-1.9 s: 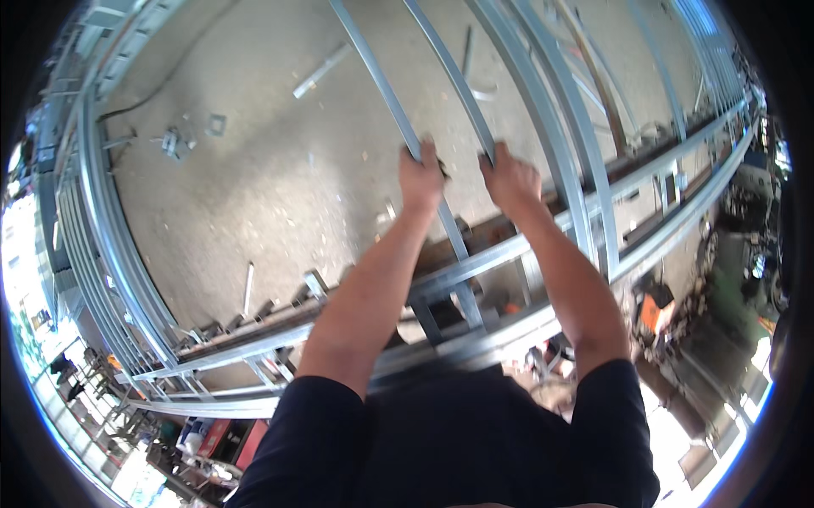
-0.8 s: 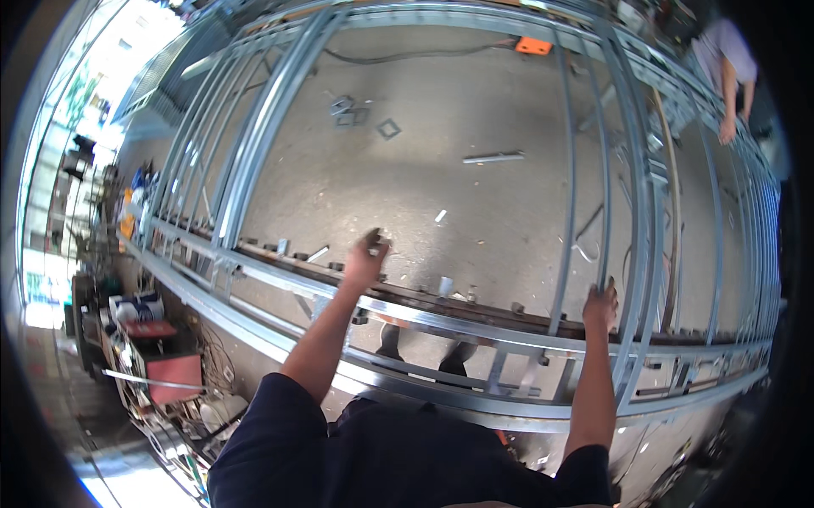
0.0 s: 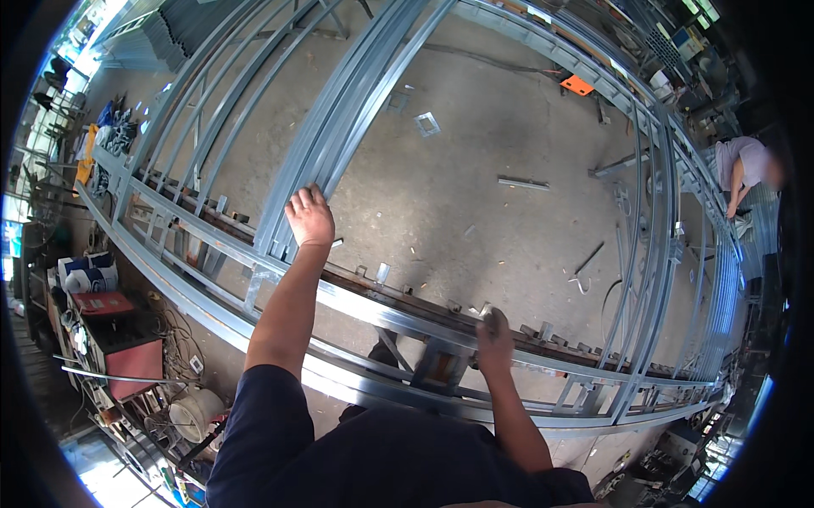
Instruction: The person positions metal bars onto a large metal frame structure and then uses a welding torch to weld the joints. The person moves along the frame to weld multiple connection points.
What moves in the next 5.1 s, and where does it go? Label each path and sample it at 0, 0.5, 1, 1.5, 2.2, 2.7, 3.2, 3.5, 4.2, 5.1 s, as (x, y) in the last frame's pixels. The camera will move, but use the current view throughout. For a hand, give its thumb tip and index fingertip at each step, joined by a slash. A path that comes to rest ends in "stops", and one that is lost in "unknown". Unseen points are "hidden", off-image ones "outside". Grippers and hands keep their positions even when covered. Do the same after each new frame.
square steel bar: (371, 102) (373, 113) (377, 112) (447, 122) (568, 200) (568, 202) (564, 196) (540, 233) (556, 266) (595, 220)
square steel bar: hidden (354, 132) (369, 116) (485, 143) (600, 209) (614, 212) (608, 222) (595, 272) (591, 289) (618, 235)
left hand: (319, 204)/(309, 185) (342, 224)/(332, 203) (344, 260)/(340, 258) (382, 290)/(379, 278) (519, 300)/(510, 288) (529, 296)/(518, 285) (531, 286)/(515, 271) (531, 282)/(517, 266) (558, 294)/(543, 283) (374, 240)/(363, 227)
right hand: (480, 325)/(494, 309) (364, 203)/(367, 203) (330, 189)/(332, 191) (465, 221)/(465, 219) (565, 306)/(574, 300) (577, 305)/(585, 300) (579, 297)/(589, 290) (584, 298)/(592, 293) (585, 299)/(592, 297) (577, 282)/(584, 275)

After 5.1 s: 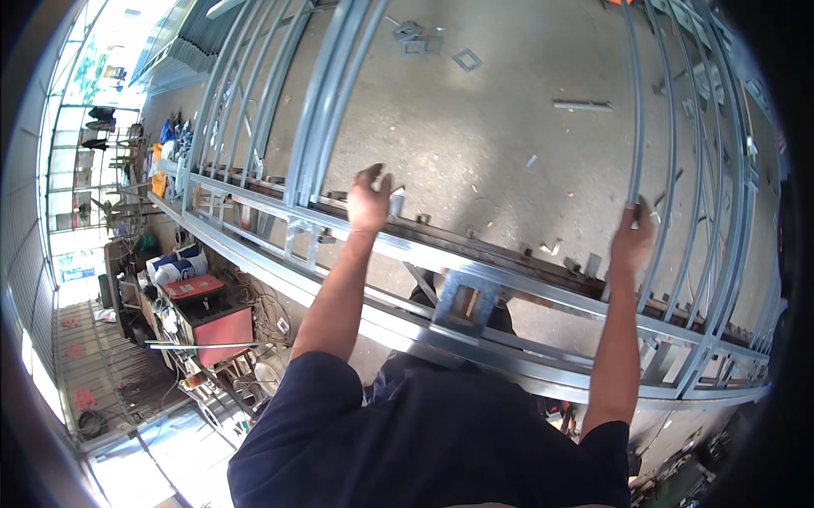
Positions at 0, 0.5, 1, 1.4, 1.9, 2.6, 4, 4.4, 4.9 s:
square steel bar: hidden (352, 88) (363, 67) (370, 45) (457, 64) (514, 81) (547, 133) (513, 80) (513, 80)
square steel bar: (346, 89) (346, 81) (334, 64) (409, 36) (564, 68) (596, 91) (592, 135) (540, 82) (540, 82)
left hand: (388, 176)/(378, 166) (339, 181)/(325, 158) (344, 168)/(342, 164) (366, 154)/(363, 163) (426, 216)/(425, 220) (481, 215)/(470, 205) (554, 215)/(529, 186) (345, 165)/(334, 155) (320, 180)/(314, 174)
right hand: (629, 205)/(638, 197) (334, 145)/(353, 145) (347, 129)/(359, 135) (433, 155)/(446, 159) (539, 198)/(559, 198) (573, 203)/(590, 198) (585, 217)/(599, 212) (521, 187)/(534, 175) (330, 153)/(349, 152)

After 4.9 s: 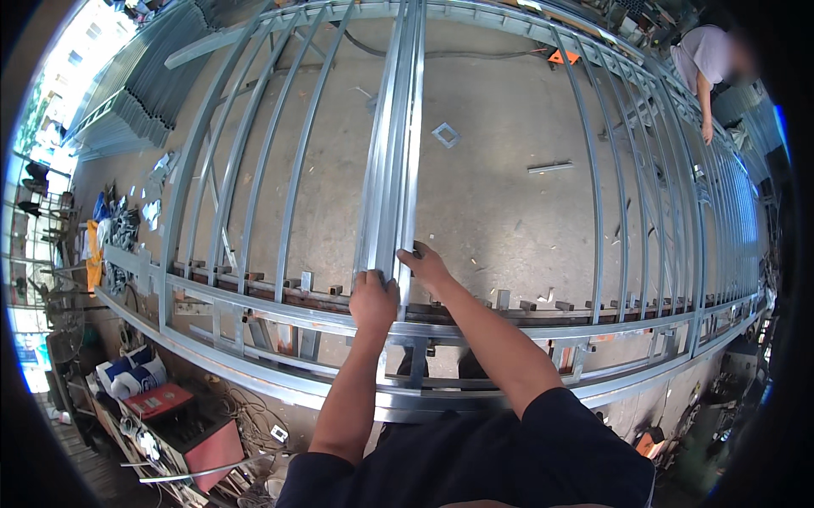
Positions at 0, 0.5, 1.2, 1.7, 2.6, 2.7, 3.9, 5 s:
square steel bar: (398, 152) (415, 139) (498, 149) (512, 148) (520, 181) (518, 186) (525, 153) (525, 153)
square steel bar: (413, 152) (460, 135) (578, 168) (581, 160) (580, 187) (579, 192) (575, 190) (554, 147)
square steel bar: hidden hidden hidden hidden hidden hidden (398, 166) (402, 145)
square steel bar: hidden hidden (488, 152) (488, 152) (488, 152) (488, 152) (488, 152) (409, 131)
left hand: (391, 283)/(378, 276) (391, 269)/(377, 261) (465, 263)/(449, 254) (478, 267)/(463, 254) (496, 267)/(492, 262) (494, 266)/(490, 263) (497, 263)/(486, 247) (406, 223)/(408, 235)
right hand: (398, 251)/(407, 247) (450, 243)/(449, 249) (532, 280)/(536, 275) (540, 280)/(551, 268) (552, 281)/(563, 265) (552, 281)/(563, 266) (554, 279)/(570, 266) (411, 242)/(410, 254)

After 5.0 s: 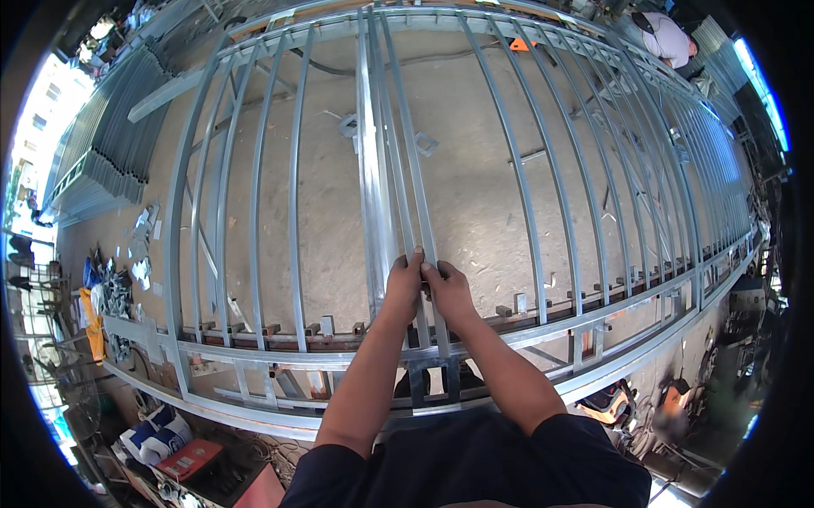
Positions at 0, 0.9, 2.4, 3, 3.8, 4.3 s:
square steel bar: (397, 171) (422, 162) (435, 192) (434, 177) (436, 226) (436, 226)
square steel bar: (415, 165) (478, 160) (486, 195) (480, 169) (485, 217) (485, 217)
square steel bar: hidden (375, 190) (375, 190) (375, 190) (343, 179) (323, 186)
square steel bar: hidden (389, 190) (389, 190) (389, 190) (382, 171) (383, 174)
left hand: (416, 250)/(419, 260) (435, 264)/(434, 269) (436, 256)/(451, 265) (445, 255)/(447, 262) (350, 263)/(356, 267) (335, 277)/(339, 277)
right hand: (425, 268)/(426, 279) (471, 274)/(482, 265) (483, 265)/(494, 262) (484, 264)/(497, 255) (399, 273)/(395, 279) (398, 269)/(394, 275)

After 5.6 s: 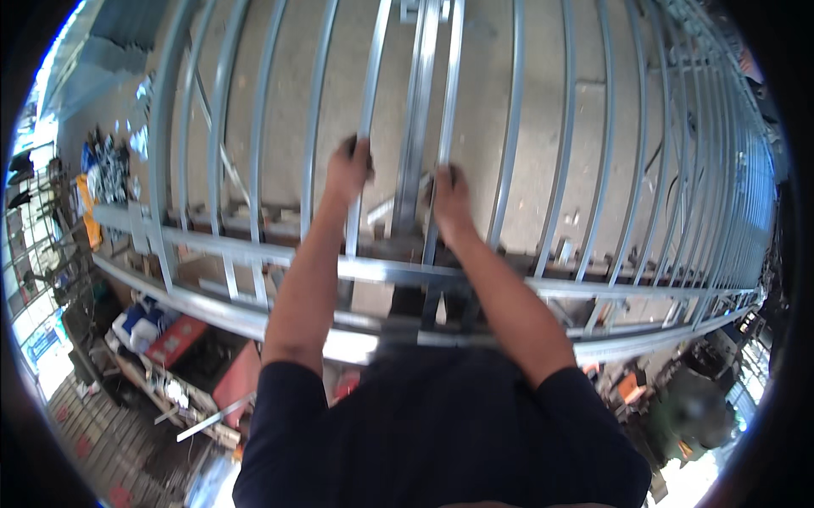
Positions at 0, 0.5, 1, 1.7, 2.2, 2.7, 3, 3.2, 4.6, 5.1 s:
square steel bar: (371, 83) (380, 114) (370, 150) (370, 150) (370, 150) hidden hidden hidden hidden hidden
square steel bar: (452, 89) (449, 131) (445, 144) (445, 144) (445, 144) hidden hidden hidden hidden hidden
welding torch with red handle and black cable: hidden hidden hidden hidden (328, 483) (328, 468) (330, 467) (328, 464) (319, 487) (312, 484)
left hand: (366, 138)/(369, 143) (382, 131)/(371, 122) (432, 219)/(419, 189) (388, 357)/(372, 345) (387, 371)/(388, 370) (352, 392)/(361, 387) (354, 401)/(362, 396) (353, 410)/(364, 405) (318, 482)/(325, 480) (288, 472)/(309, 473)
right hand: (442, 166)/(434, 171) (447, 163)/(452, 159) (490, 317)/(492, 307) (480, 337)/(486, 333) (483, 323)/(489, 315) (376, 337)/(376, 323) (345, 336)/(345, 322) (307, 332)/(308, 322) (258, 394)/(258, 389) (291, 480)/(315, 474)

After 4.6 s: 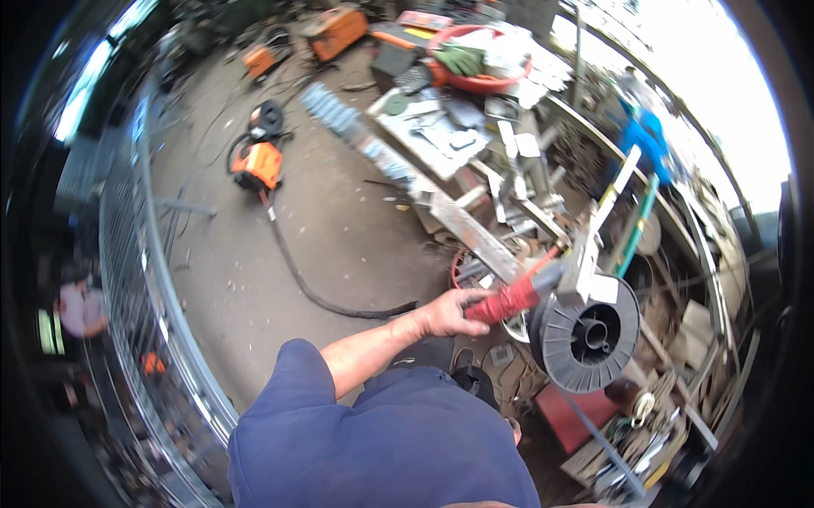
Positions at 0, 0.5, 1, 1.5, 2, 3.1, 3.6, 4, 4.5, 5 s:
welding torch with red handle and black cable: (541, 282) (399, 404) (281, 452) outside outside outside outside outside outside outside
left hand: (485, 332)/(498, 298) (392, 452)/(379, 417) (310, 468)/(298, 460) outside/(266, 495) (331, 494)/(328, 483) outside outside (298, 507)/(291, 500) outside/(245, 505) outside
right hand: (504, 419)/(505, 417) (392, 450)/(386, 402) (287, 485)/(274, 466) outside outside outside outside outside outside outside

